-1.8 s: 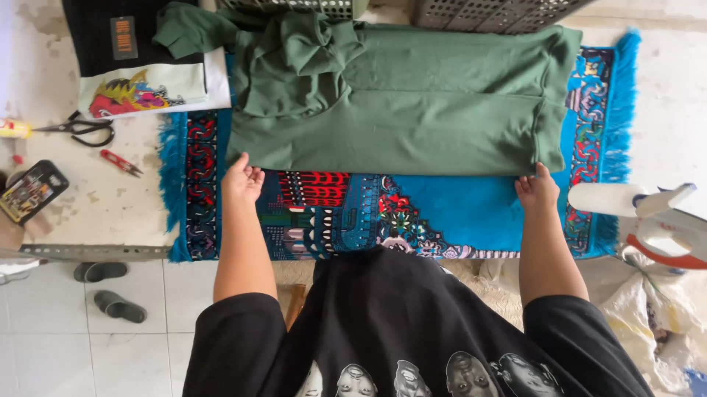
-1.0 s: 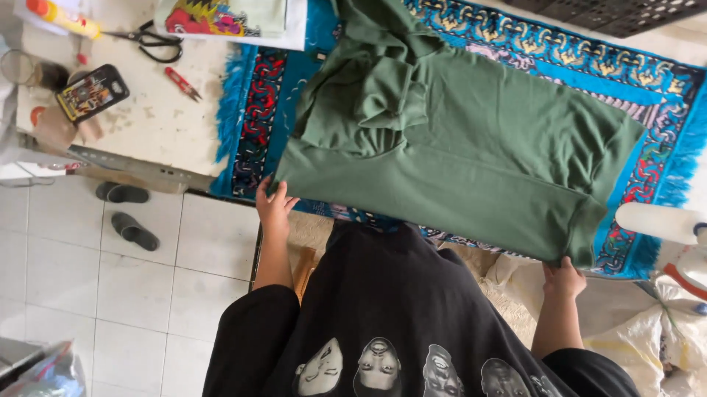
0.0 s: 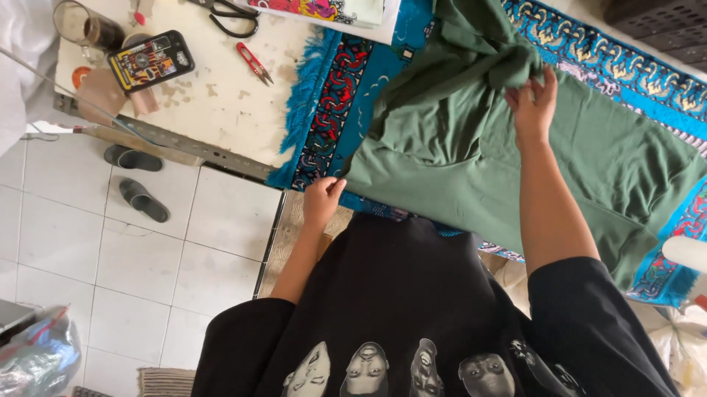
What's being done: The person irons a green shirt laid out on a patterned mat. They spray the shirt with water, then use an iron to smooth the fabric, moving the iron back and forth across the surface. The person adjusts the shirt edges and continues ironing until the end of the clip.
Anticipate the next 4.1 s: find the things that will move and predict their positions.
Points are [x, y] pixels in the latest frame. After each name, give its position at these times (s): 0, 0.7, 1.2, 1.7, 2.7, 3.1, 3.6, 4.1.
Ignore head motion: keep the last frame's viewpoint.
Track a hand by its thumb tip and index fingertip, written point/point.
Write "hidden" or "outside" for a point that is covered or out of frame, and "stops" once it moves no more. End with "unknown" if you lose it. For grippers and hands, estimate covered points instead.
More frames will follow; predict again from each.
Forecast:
green sweatshirt: [503, 149] [517, 154] stops
left hand: [345, 181]/[338, 182] [362, 191]/[352, 177] [447, 235]/[462, 209] [407, 214]/[414, 190] [480, 230]/[495, 203] [381, 207]/[375, 189] [518, 165]/[519, 154] [531, 158]/[529, 159]
right hand: [531, 81]/[546, 72] [492, 191]/[500, 188] [480, 203]/[484, 205] [556, 266]/[555, 264] [596, 269]/[616, 254] [596, 267]/[617, 254] [553, 242]/[559, 242] [608, 290]/[610, 290]

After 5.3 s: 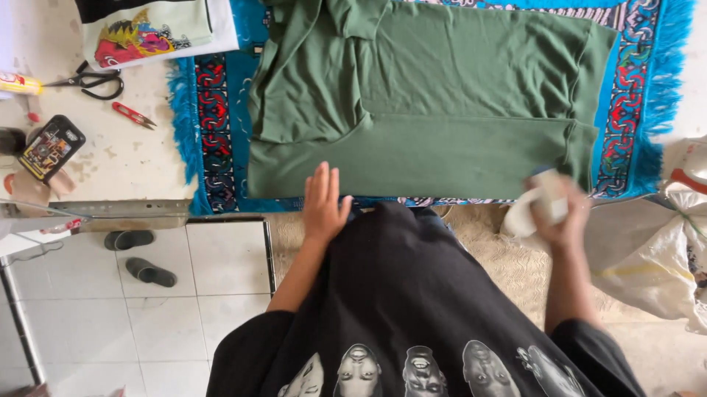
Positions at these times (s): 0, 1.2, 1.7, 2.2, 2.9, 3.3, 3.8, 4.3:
green sweatshirt: [418, 99] [414, 109] [412, 118] [404, 108] [413, 107] [415, 109] [418, 126] [419, 134]
white spray bottle: [535, 207] [361, 249] [410, 264] [446, 266] [516, 255] [458, 260] [372, 242] [397, 250]
left hand: [348, 198]/[336, 172] [258, 195]/[254, 194] [251, 195]/[245, 194] [251, 194]/[244, 193] [249, 191]/[239, 191] [248, 195]/[238, 197] [251, 200]/[243, 198] [251, 201]/[243, 198]
right hand: [533, 199]/[536, 182] [321, 264]/[322, 253] [384, 254]/[387, 253] [440, 252]/[444, 253] [545, 239]/[547, 241] [455, 256]/[455, 250] [347, 252]/[350, 241] [371, 249]/[375, 239]

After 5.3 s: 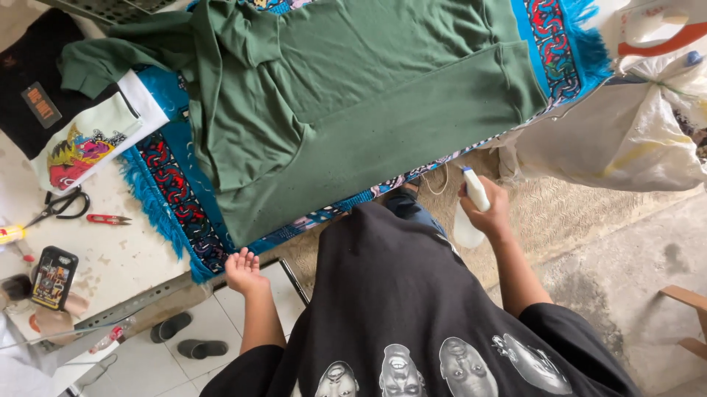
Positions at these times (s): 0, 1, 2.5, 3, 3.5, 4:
white spray bottle: [471, 210] [355, 198] [483, 195] [532, 141] [579, 10] outside
left hand: [232, 252]/[235, 255] [252, 324]/[259, 323] [238, 236]/[239, 243] [235, 260]/[255, 255] [302, 254]/[314, 254] [324, 248]/[316, 253]
right hand: [462, 196]/[463, 191] [332, 193]/[333, 185] [483, 171]/[489, 171] [530, 115]/[536, 111] outside outside

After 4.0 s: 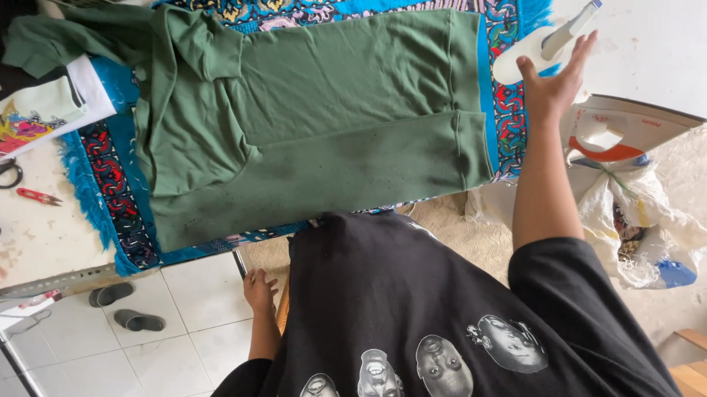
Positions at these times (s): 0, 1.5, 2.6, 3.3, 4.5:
white iron with orange handle: [624, 128] [493, 167] [519, 174] [496, 130] [493, 193]
left hand: [260, 269]/[254, 270] [312, 234]/[308, 210] [287, 250]/[271, 228] [306, 231]/[294, 207] [309, 231]/[289, 205]
right hand: [527, 55]/[600, 35] [486, 159]/[507, 166] [520, 174]/[536, 174] [496, 132]/[508, 124] [498, 197]/[506, 189]

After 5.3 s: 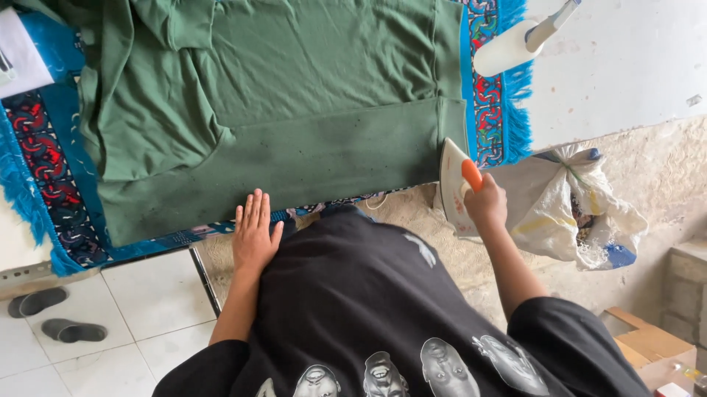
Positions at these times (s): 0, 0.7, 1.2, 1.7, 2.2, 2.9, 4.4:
white iron with orange handle: [461, 185] [462, 152] [462, 132] [462, 184] [467, 126] [484, 186] [467, 181]
left hand: [282, 222]/[267, 194] [283, 225]/[275, 198] [261, 227]/[244, 204] [262, 234]/[245, 207] [257, 237]/[241, 211] [259, 237]/[246, 208] [250, 228]/[232, 201]
right hand: [469, 189]/[477, 183] [472, 154]/[481, 145] [474, 138]/[483, 127] [472, 188]/[480, 179] [482, 127]/[490, 116] [496, 189]/[505, 184] [476, 176]/[491, 176]

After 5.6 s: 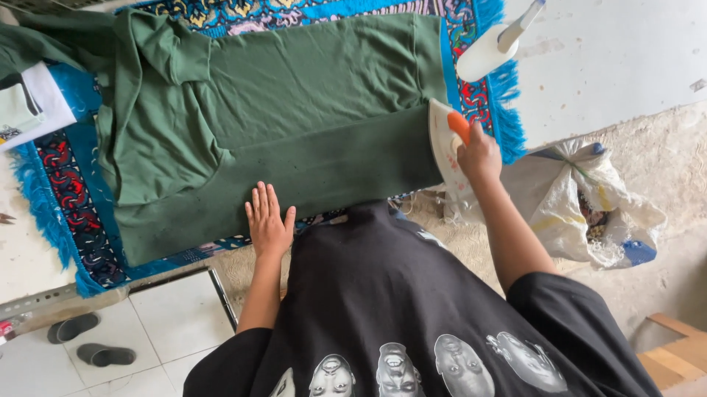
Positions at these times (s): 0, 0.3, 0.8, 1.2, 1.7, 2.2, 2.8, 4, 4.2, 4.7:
white iron with orange handle: [451, 149] [454, 166] [454, 137] [454, 152] [455, 165] [457, 131] [489, 217] [395, 165] [411, 156] [410, 150]
right hand: [461, 150]/[472, 133] [463, 168]/[474, 152] [464, 139]/[476, 124] [464, 150]/[476, 139] [463, 165]/[476, 152] [467, 132]/[480, 122] [491, 216]/[505, 215] [396, 161]/[413, 154] [411, 150]/[425, 149] [410, 144]/[434, 136]

